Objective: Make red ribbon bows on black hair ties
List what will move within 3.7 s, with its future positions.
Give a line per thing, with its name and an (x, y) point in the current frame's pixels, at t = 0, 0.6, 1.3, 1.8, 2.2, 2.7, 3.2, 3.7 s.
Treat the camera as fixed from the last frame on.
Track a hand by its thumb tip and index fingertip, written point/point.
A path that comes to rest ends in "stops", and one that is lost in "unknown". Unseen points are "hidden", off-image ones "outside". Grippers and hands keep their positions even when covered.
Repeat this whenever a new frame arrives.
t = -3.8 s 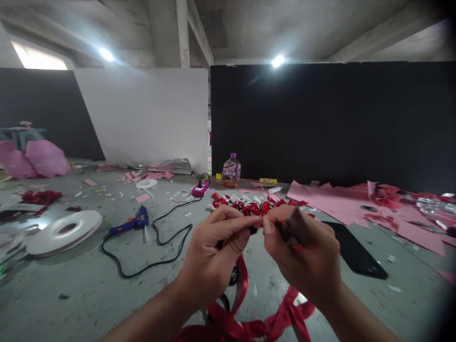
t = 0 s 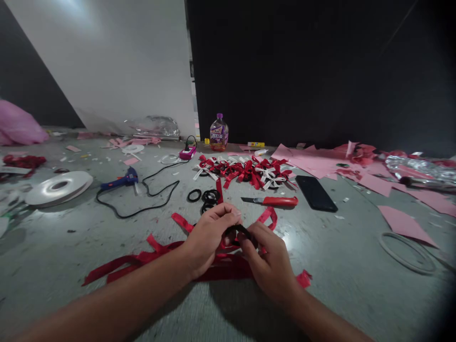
black hair tie: (241, 235) (226, 240) (228, 242) (237, 235) (246, 214) (243, 243) (241, 217) (239, 257)
left hand: (241, 214)/(236, 221) (215, 225)/(216, 230) (218, 229)/(218, 237) (205, 224)/(212, 220) (188, 201)/(194, 203) (230, 247)/(232, 228) (205, 212)/(195, 209) (231, 259)/(234, 242)
right hand: (244, 237)/(241, 247) (240, 244)/(236, 244) (241, 246)/(237, 245) (250, 234)/(254, 253) (287, 208)/(288, 218) (245, 241)/(247, 249) (275, 216)/(282, 221) (239, 260)/(234, 263)

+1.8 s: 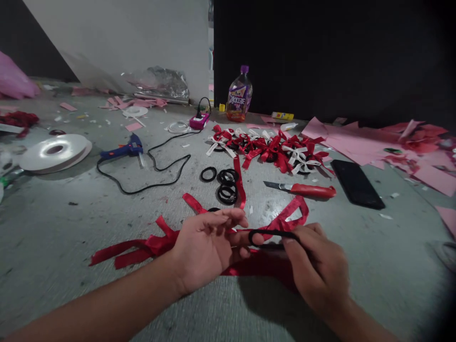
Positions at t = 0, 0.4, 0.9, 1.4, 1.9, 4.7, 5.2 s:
black hair tie: (272, 238) (283, 210) (280, 248) (277, 214) (280, 272) hidden hidden
left hand: (230, 219)/(240, 216) (208, 188)/(216, 189) (265, 255)/(264, 225) (233, 206)/(218, 198) (275, 282)/(271, 249) unknown
right hand: (287, 236)/(291, 261) (335, 205)/(335, 218) (281, 245)/(285, 256) (318, 213)/(328, 222) (274, 270)/(272, 278) unknown

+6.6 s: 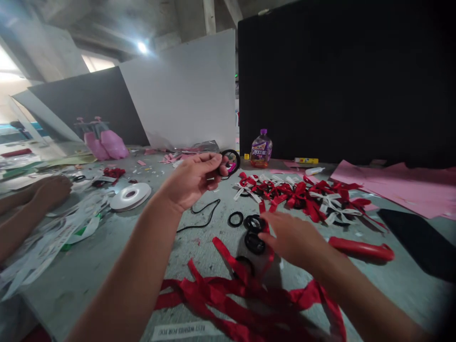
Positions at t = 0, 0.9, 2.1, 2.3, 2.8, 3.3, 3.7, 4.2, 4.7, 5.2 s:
black hair tie: (229, 162) (203, 162) (262, 206) (261, 207) (209, 144) (208, 160) (246, 230) hidden hidden hidden
red ribbon strip: (232, 261) (232, 261) (232, 261) (232, 261) (232, 261) (251, 250) (293, 202) (286, 216) (280, 196) (267, 184)
left hand: (223, 158)/(226, 163) (202, 160)/(201, 164) (261, 208)/(252, 212) (261, 210)/(248, 221) (202, 146)/(205, 144) (214, 155)/(216, 164) (257, 242)/(252, 232) (299, 232)/(299, 218) (279, 200)/(279, 211) (277, 196)/(282, 177)
right hand: (263, 231)/(262, 218) (267, 241)/(268, 235) (270, 201)/(266, 198) (264, 209)/(259, 199) (274, 227)/(279, 228) (271, 258)/(269, 262) (311, 210)/(302, 210) (286, 223)/(274, 211) (294, 186)/(286, 190) (274, 191)/(264, 190)

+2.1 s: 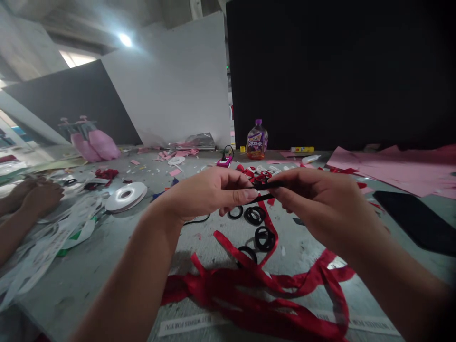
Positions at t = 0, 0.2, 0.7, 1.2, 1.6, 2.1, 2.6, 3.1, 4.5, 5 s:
black hair tie: (262, 193) (262, 195) (203, 132) (203, 150) (247, 220) hidden hidden hidden hidden hidden
red ribbon strip: (242, 259) (242, 259) (242, 259) (253, 239) (294, 189) (287, 202) (280, 182) (266, 171) (270, 191) (275, 197)
left hand: (262, 195)/(252, 201) (262, 197)/(249, 209) (196, 134)/(199, 132) (209, 144)/(212, 154) (258, 231)/(253, 222) (303, 216)/(301, 203) (280, 186)/(280, 197) (277, 182)/(282, 163) (261, 183)/(256, 196) (288, 204)/(269, 218)
right hand: (270, 187)/(266, 186) (265, 196)/(259, 187) (274, 215)/(280, 216) (273, 245)/(272, 250) (313, 195)/(304, 195) (288, 209)/(275, 198) (294, 170)/(286, 176) (275, 177)/(263, 177) (277, 195)/(291, 217) (283, 195)/(267, 183)

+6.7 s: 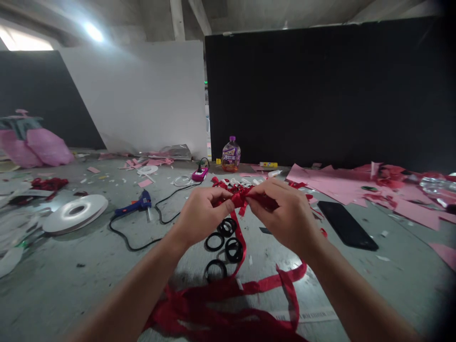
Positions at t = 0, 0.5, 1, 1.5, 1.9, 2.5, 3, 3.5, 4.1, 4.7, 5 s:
left hand: (238, 201)/(238, 204) (230, 201)/(233, 202) (237, 199)/(238, 204) (236, 199)/(239, 195) (236, 200)/(236, 195) (235, 201)/(235, 197) (234, 200)/(236, 199) (219, 191)/(224, 195) (222, 190)/(223, 195) (227, 186)/(236, 192) (237, 189)/(237, 198)
right hand: (250, 199)/(247, 200) (235, 203)/(235, 206) (242, 197)/(245, 206) (244, 190)/(244, 202) (245, 189)/(244, 201) (243, 192)/(241, 202) (243, 194)/(240, 204) (242, 192)/(243, 202) (242, 192)/(241, 205) (248, 190)/(247, 197) (248, 190)/(247, 194)

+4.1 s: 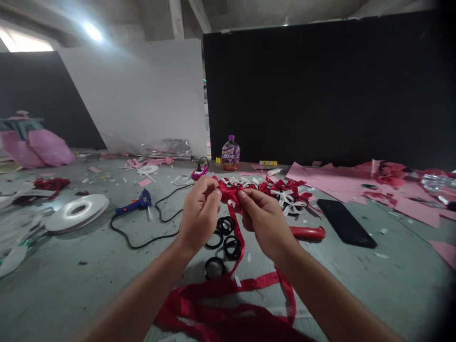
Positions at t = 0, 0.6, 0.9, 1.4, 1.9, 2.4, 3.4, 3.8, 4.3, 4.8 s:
red ribbon strip: (229, 193) (234, 197) (237, 199) (230, 193) (235, 197) (236, 199) (230, 188) (234, 189) (239, 192) (240, 193)
left hand: (219, 189)/(220, 194) (224, 186)/(233, 191) (233, 188)/(233, 197) (234, 188)/(233, 191) (234, 191)/(231, 199) (232, 189)/(228, 199) (229, 183)/(225, 187) (235, 187)/(233, 190) (241, 193)/(241, 210) (239, 198)/(233, 218)
right hand: (238, 191)/(238, 204) (244, 189)/(243, 196) (245, 189)/(243, 193) (240, 187)/(237, 198) (245, 188)/(241, 190) (248, 186)/(245, 194) (240, 202)/(254, 184) (238, 197)/(236, 182) (242, 189)/(238, 190) (238, 191)/(239, 202)

